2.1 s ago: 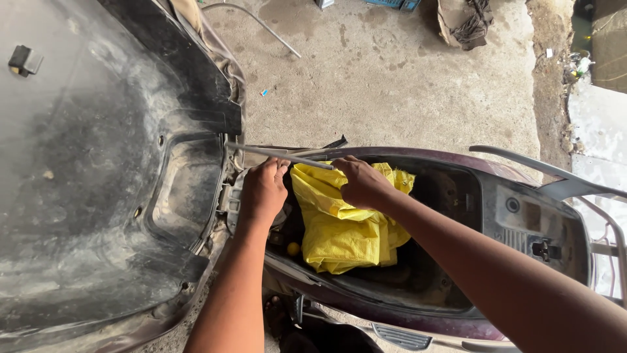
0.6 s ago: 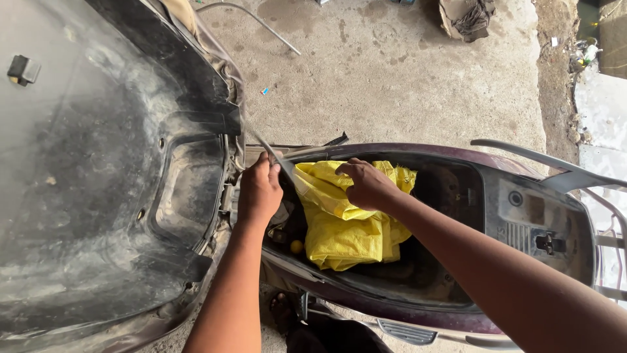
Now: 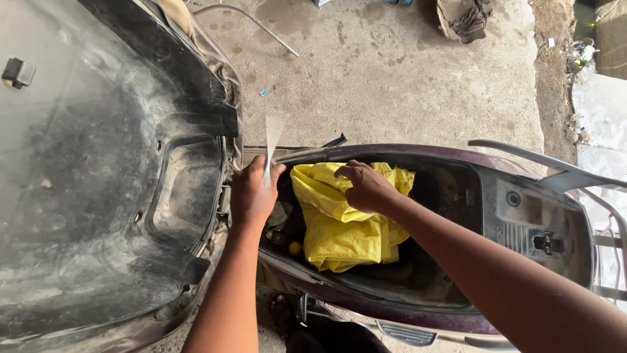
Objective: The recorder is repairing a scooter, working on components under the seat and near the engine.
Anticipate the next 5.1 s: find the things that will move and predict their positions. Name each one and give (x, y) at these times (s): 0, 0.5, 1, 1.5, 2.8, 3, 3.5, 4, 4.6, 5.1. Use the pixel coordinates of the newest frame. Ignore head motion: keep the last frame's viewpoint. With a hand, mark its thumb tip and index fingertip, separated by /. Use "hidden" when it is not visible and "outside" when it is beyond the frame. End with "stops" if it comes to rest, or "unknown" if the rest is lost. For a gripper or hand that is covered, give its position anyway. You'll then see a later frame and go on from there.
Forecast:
metal T-handle socket wrench: (269, 160) (268, 164) (267, 164) (259, 163) (249, 197) (245, 198) (249, 207) (259, 200) (262, 205) (259, 209)
left hand: (281, 163)/(273, 165) (273, 165)/(272, 163) (280, 167)/(266, 172) (274, 167)/(273, 161) (270, 200)/(263, 211) (259, 205)/(261, 202) (263, 210)/(260, 207) (271, 204)/(273, 192) (274, 212)/(277, 207) (271, 213)/(267, 211)
right hand: (355, 192)/(338, 174) (353, 192)/(339, 175) (354, 193)/(339, 176) (354, 193)/(338, 177) (352, 193)/(335, 180) (321, 188)/(307, 178) (279, 180)/(277, 186) (272, 183)/(276, 196) (272, 171)/(269, 175) (290, 238)/(275, 252)

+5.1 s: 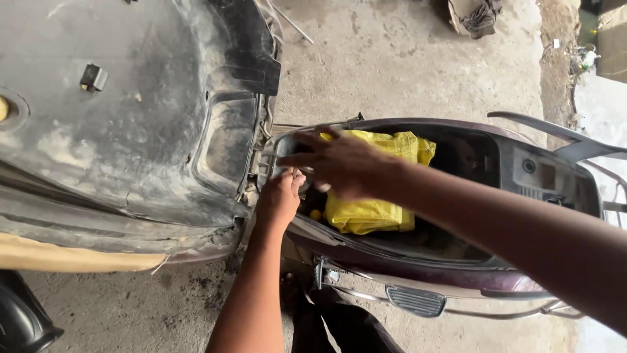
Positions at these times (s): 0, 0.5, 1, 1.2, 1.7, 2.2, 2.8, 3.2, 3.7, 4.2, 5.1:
metal T-handle socket wrench: (292, 171) (293, 176) (295, 171) (302, 168) (307, 167) (317, 166) (301, 162) (312, 163) (314, 161) (307, 149) (301, 158)
yellow woven plastic sack: (377, 184) (377, 184) (381, 176) (384, 175) (398, 169) stops
left hand: (303, 175)/(298, 174) (302, 182)/(298, 181) (308, 175)/(298, 173) (308, 179)/(308, 169) (313, 174)/(311, 171) (315, 172)/(308, 170) (312, 163)/(310, 158) (321, 172)/(315, 168) (318, 168)/(312, 168) (311, 177)/(306, 170) (308, 175)/(301, 169)
right hand: (332, 188)/(316, 201) (355, 194)/(334, 193) (352, 191)/(328, 174) (345, 184)/(321, 163) (352, 211)/(331, 192) (353, 216)/(341, 204) (353, 210)/(332, 192) (347, 209)/(331, 190) (350, 209)/(333, 189) (304, 191)/(298, 186) (302, 191)/(296, 184)

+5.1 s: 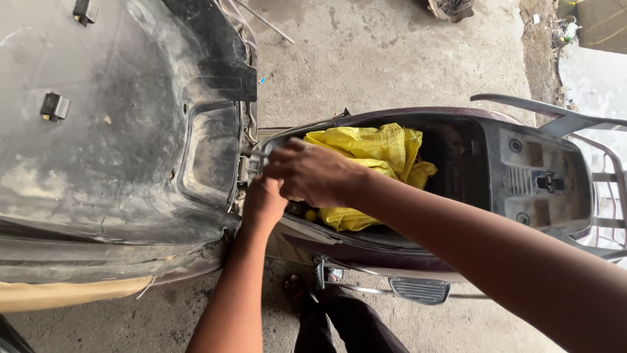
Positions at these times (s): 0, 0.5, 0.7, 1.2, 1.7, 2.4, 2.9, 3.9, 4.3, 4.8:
metal T-handle socket wrench: (279, 165) (282, 164) (285, 163) (286, 165) (284, 165) (281, 172) (286, 178) (275, 166) (287, 166) (288, 162)
left hand: (290, 180)/(283, 175) (295, 174)/(289, 176) (296, 172)/(291, 175) (292, 172)/(288, 171) (294, 176)/(289, 175) (291, 177)/(288, 177) (292, 180)/(289, 176) (292, 176)/(279, 174) (292, 173)/(278, 176) (297, 167)/(287, 174)
right hand: (281, 199)/(274, 192) (296, 161)/(290, 167) (296, 138)/(289, 136) (291, 146)/(295, 141) (281, 161)/(254, 149) (292, 176)/(266, 161) (301, 177)/(289, 176) (372, 166)/(348, 158) (371, 223)/(372, 220) (364, 242)/(365, 225)

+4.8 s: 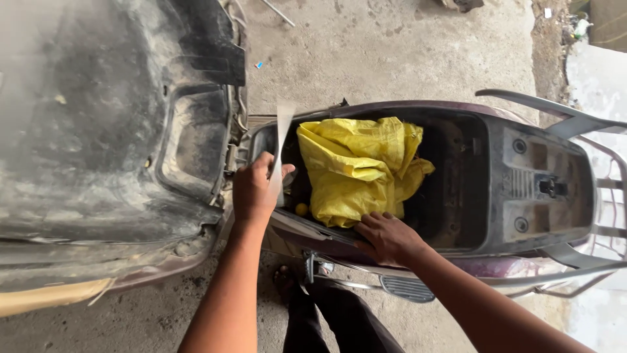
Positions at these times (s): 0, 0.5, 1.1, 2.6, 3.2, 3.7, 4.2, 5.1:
metal T-handle socket wrench: (279, 157) (271, 155) (275, 156) (284, 175) (298, 177) (314, 258) (242, 299) hidden
left hand: (288, 163)/(277, 169) (285, 158)/(273, 156) (282, 159)/(264, 165) (277, 155)/(280, 153) (261, 137)/(273, 142) (318, 225)/(329, 231) (248, 258)/(261, 262) unknown
right hand: (354, 245)/(357, 226) (353, 242)/(358, 228) (353, 244)/(357, 227) (350, 228)/(355, 224) (382, 224)/(390, 227) (355, 232)/(370, 191) (406, 237)/(406, 237) (416, 241)/(414, 229)

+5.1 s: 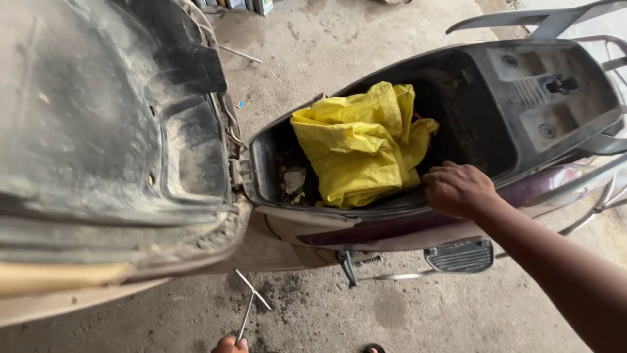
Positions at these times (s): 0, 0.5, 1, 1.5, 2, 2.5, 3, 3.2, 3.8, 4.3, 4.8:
black plastic scooter storage tub: (431, 129) (431, 129) (431, 129) (431, 129) (431, 129) (444, 119) (443, 134) (439, 132) (438, 127) (441, 172) (443, 139)
right hand: (434, 186)/(427, 180) (441, 191)/(439, 190) (444, 200)/(443, 197) (437, 194)/(436, 190) (437, 233)/(430, 215) (554, 66)/(576, 71) (558, 98)/(567, 97) (545, 95)/(557, 98) (545, 74)/(555, 86) (569, 149)/(561, 162) unknown

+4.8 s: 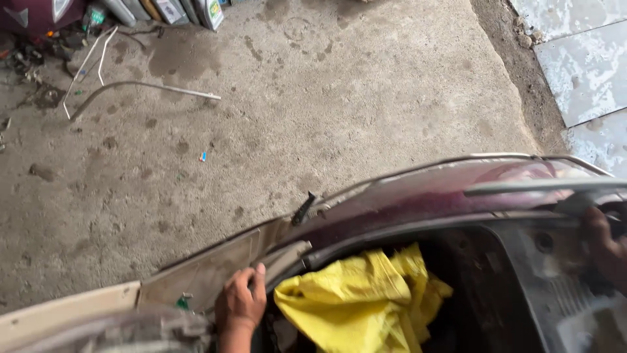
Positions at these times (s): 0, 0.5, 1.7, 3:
black plastic scooter storage tub: (460, 294) (451, 321) (473, 318) outside
left hand: (259, 267)/(255, 276) (276, 352)/outside outside outside

